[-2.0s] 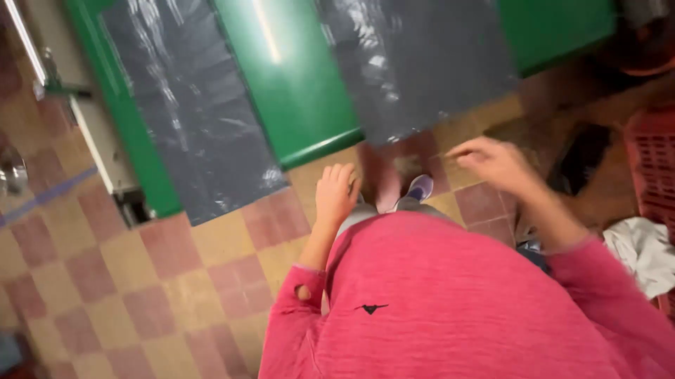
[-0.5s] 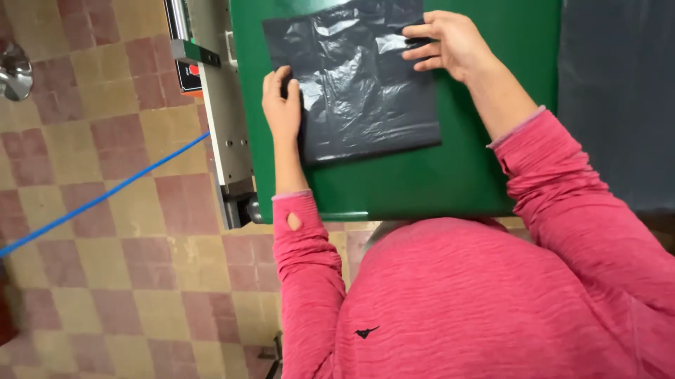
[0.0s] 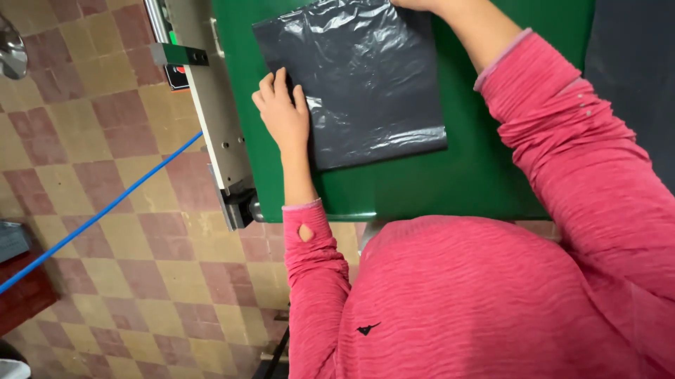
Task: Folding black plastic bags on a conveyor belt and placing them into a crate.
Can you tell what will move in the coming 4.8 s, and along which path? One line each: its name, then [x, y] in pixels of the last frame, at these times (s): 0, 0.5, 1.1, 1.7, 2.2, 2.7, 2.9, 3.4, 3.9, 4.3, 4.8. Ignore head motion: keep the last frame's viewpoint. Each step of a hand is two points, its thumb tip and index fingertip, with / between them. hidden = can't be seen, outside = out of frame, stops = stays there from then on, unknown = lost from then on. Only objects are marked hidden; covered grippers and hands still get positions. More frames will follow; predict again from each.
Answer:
black plastic bag: [359, 84] [366, 91] [354, 99] [379, 103] [397, 139] [381, 91] stops
black plastic bag: [638, 68] [638, 68] [638, 68] [638, 68] [638, 68] [626, 80] outside outside outside outside outside
left hand: [299, 87]/[283, 70] [290, 86]/[320, 78] [321, 155]/[310, 143] [330, 105]/[348, 124] [470, 167]/[464, 149] [600, 220]/[636, 214] [639, 130]/[646, 120] outside outside outside [601, 48]/[618, 20]

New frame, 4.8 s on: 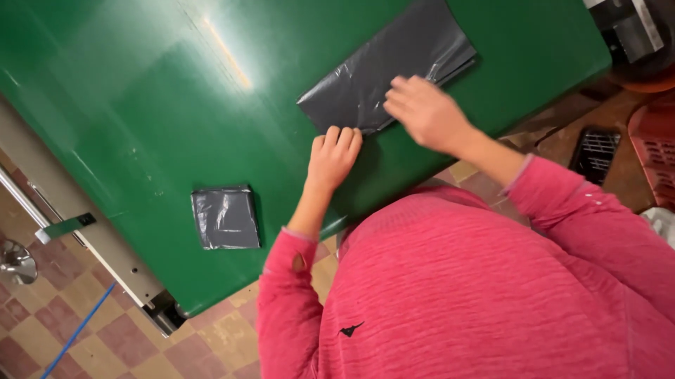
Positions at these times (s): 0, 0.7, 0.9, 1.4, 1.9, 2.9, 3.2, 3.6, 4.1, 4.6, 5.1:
black plastic bag: [226, 218] [226, 218] [226, 218] [226, 218] [224, 175] [648, 295] outside outside outside outside hidden
black plastic bag: [385, 72] [394, 83] [406, 83] [280, 160] [245, 179] outside outside outside outside outside hidden
black plastic bag: hidden hidden hidden hidden hidden outside outside outside outside outside [319, 158]
left hand: [361, 144]/[354, 128] [360, 83]/[336, 77] [360, 85]/[353, 75] [232, 184]/[224, 169] [225, 170]/[201, 163] [466, 253]/[477, 240] [560, 307]/[578, 301] outside [655, 330]/outside [645, 342]/[657, 319] [323, 291]/[320, 276]
right hand: [405, 115]/[391, 102] [415, 100]/[406, 89] [420, 104]/[415, 91] [296, 170]/[292, 139] [247, 177]/[250, 152] outside outside outside outside [538, 330]/[528, 325] [415, 189]/[412, 180]

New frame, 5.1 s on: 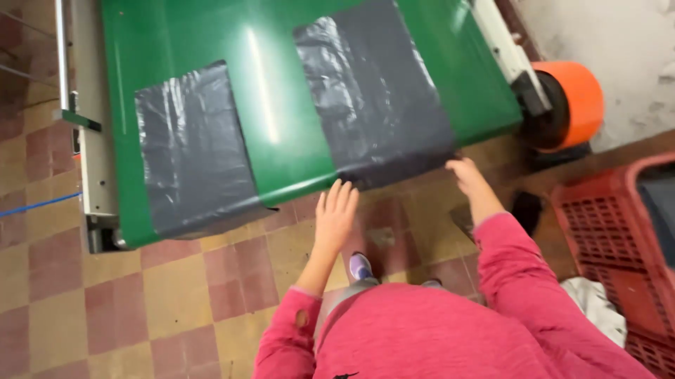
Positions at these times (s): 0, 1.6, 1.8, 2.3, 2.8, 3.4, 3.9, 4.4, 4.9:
black plastic bag: [374, 95] [364, 66] [362, 67] [360, 62] [365, 85] [394, 95] stops
black plastic bag: [195, 153] [195, 153] [195, 153] [195, 153] [195, 153] [195, 153] [212, 164] [187, 109] [198, 106]
left hand: [348, 210]/[351, 191] [295, 52]/[324, 52] [275, 67]/[310, 58] [324, 107]/[316, 92] [321, 70]/[331, 89] [288, 161]/[285, 170] [180, 238]/[178, 233] [112, 118]/[130, 115] [161, 105]/[148, 92]

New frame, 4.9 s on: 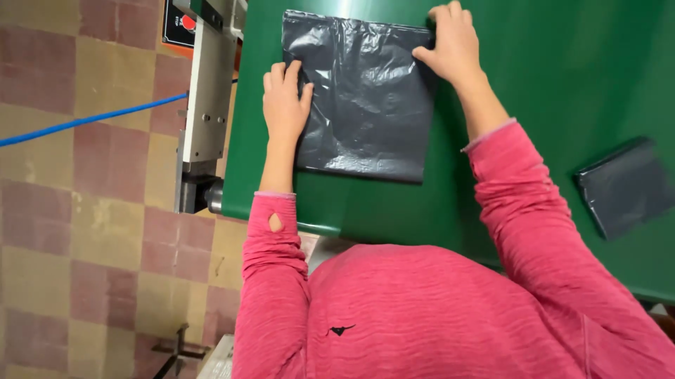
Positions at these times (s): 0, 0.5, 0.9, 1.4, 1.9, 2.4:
black plastic bag: [361, 97] [361, 116] [383, 115] [409, 152] [394, 139] [595, 139]
left hand: [310, 86]/[297, 62] [262, 67]/[312, 66] [325, 161]/[313, 135] [386, 184]/[382, 181] [379, 141]/[360, 136] [614, 122]/[593, 114]
right hand: [419, 45]/[435, 11] [423, 123]/[422, 121] [444, 156]/[443, 153] [395, 207]/[391, 203] [415, 162]/[412, 161] [645, 161]/[674, 163]

